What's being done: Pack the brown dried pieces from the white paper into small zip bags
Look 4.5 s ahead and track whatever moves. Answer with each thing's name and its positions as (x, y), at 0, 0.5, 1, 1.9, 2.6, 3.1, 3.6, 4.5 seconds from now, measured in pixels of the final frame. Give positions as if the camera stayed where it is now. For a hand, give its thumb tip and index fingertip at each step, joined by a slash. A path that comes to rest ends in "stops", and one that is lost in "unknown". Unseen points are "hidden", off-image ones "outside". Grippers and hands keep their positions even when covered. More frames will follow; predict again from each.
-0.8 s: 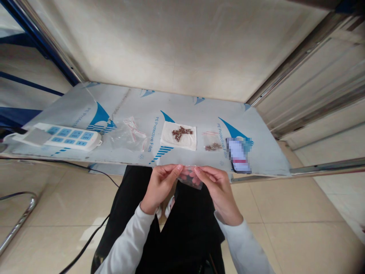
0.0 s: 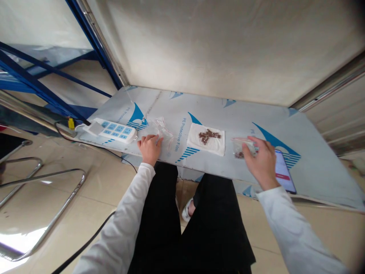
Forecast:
small clear zip bag: (160, 138) (176, 148) (191, 164) (201, 172) (194, 179) (191, 175) (199, 168) (188, 164)
pinch of brown dried pieces: hidden hidden hidden hidden (216, 135) (221, 135) (202, 163) hidden
left hand: (161, 139)/(159, 136) (184, 159)/(180, 150) (182, 159)/(176, 159) (214, 192)/(206, 165) (201, 180)/(198, 174) (198, 175)/(194, 170) (209, 170)/(204, 162) (198, 165)/(192, 160)
right hand: (244, 145)/(247, 138) (183, 145)/(181, 147) (202, 162)/(198, 168) (209, 179)/(203, 176) (218, 137)/(213, 135) (221, 136)/(217, 133) (204, 168)/(200, 158) (211, 142)/(205, 141)

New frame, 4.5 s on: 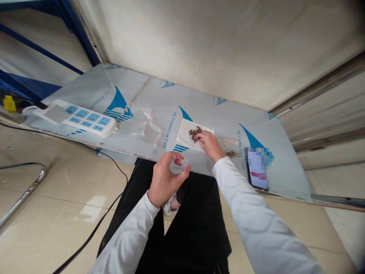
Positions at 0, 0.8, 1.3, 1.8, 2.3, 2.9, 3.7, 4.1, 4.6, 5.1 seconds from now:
small clear zip bag: (177, 165) (177, 162) (182, 166) (193, 174) (182, 168) (181, 165) (200, 190) (205, 200) (205, 200) (204, 207)
pinch of brown dried pieces: (196, 137) (196, 139) (183, 164) hidden hidden hidden hidden hidden hidden hidden
left hand: (188, 167)/(181, 161) (187, 164)/(181, 158) (194, 170)/(186, 157) (183, 167)/(182, 169) (181, 162)/(180, 164) (180, 163)/(179, 162) (192, 180)/(191, 179) (203, 195)/(200, 190) (207, 195)/(201, 197) (211, 199)/(206, 200)
right hand: (200, 140)/(194, 139) (196, 143)/(194, 138) (186, 172)/(182, 163) (206, 160)/(202, 154) (199, 143)/(197, 141) (188, 149)/(188, 148) (209, 193)/(208, 178) (209, 202)/(207, 201) (214, 202)/(209, 198) (215, 204)/(212, 205)

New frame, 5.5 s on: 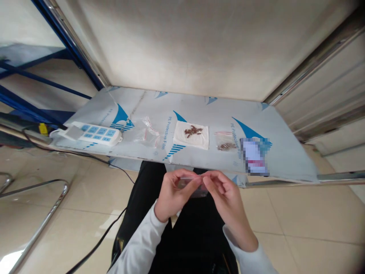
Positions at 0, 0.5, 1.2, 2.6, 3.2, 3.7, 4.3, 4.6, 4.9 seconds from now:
small clear zip bag: (195, 186) (201, 177) (223, 138) stops
small clear zip bag: hidden hidden (164, 142) (180, 157) (182, 152) (178, 152) (177, 153) (180, 153) (182, 155)
pinch of brown dried pieces: hidden hidden hidden hidden hidden (196, 130) (195, 127) (182, 144) (181, 153)
left hand: (202, 180)/(200, 181) (182, 160)/(194, 171) (163, 136)/(162, 138) (185, 159)/(183, 153) (191, 153)/(186, 145) (185, 153)/(179, 146) (185, 153)/(180, 147) (186, 154)/(182, 146) (189, 156)/(185, 148)
right hand: (203, 179)/(202, 180) (210, 166)/(207, 165) (194, 135)/(193, 136) (200, 129)/(198, 128) (184, 148)/(179, 145) (197, 132)/(193, 128) (196, 128)/(195, 128) (185, 143)/(184, 143) (187, 152)/(186, 155)

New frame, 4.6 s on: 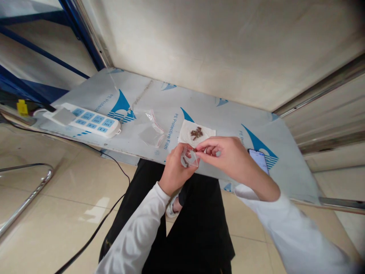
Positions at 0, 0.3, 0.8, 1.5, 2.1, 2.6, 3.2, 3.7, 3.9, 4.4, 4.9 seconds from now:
small clear zip bag: (189, 159) (191, 162) (189, 161) (185, 159) (189, 162) (206, 176) (203, 179) (207, 185) (210, 184) (212, 192) (213, 187)
pinch of brown dried pieces: (194, 150) (192, 160) hidden hidden hidden hidden hidden hidden hidden hidden hidden
left hand: (196, 161)/(192, 152) (198, 164)/(197, 155) (196, 162)/(192, 153) (193, 160)/(187, 151) (198, 167)/(194, 153) (199, 163)/(197, 163) (200, 166)/(198, 168) (205, 171)/(202, 173) (214, 178)/(211, 178) (220, 186)/(217, 184) (212, 179)/(213, 180)
right hand: (198, 150)/(196, 150) (199, 160)/(197, 164) (205, 140)/(201, 139) (205, 138)/(203, 135) (194, 166)/(192, 166) (222, 172)/(221, 165) (207, 170)/(204, 168) (218, 175)/(216, 178) (217, 183)/(215, 182) (224, 185)/(218, 190) (223, 181)/(222, 186)

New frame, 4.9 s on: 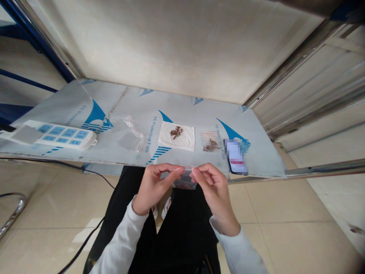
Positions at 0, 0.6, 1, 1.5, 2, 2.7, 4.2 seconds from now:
small clear zip bag: (185, 178) (212, 142) (205, 141) stops
small clear zip bag: (135, 139) (136, 141) (153, 159) (153, 166) (155, 172) (156, 172) (152, 160)
left hand: (184, 171)/(186, 171) (140, 146)/(138, 144) (157, 155)/(157, 155) (170, 177)/(162, 154) (164, 174)/(162, 162) (165, 174)/(164, 163) (176, 167)/(163, 146)
right hand: (194, 170)/(195, 175) (220, 128)/(227, 127) (162, 157)/(161, 153) (163, 161)/(164, 162) (185, 134)/(183, 130) (181, 132)/(179, 132) (166, 165)/(163, 159)

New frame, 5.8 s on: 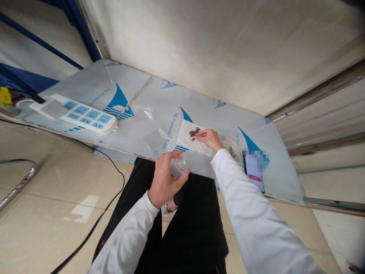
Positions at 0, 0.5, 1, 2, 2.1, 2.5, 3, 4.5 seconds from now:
small clear zip bag: (180, 167) (181, 167) (181, 174) (181, 170) (182, 170) (184, 172) (197, 181) (200, 192)
left hand: (185, 170)/(181, 156) (186, 172)/(183, 155) (191, 176)/(189, 159) (188, 172)/(184, 155) (189, 171)/(185, 155) (191, 173)/(188, 157) (204, 182)/(203, 167) (194, 176)/(189, 180)
right hand: (197, 138)/(197, 137) (195, 157)/(192, 154) (187, 177)/(180, 178) (198, 140)/(193, 138) (199, 140)/(194, 137) (201, 139)/(200, 133) (206, 183)/(199, 177) (211, 180)/(205, 179)

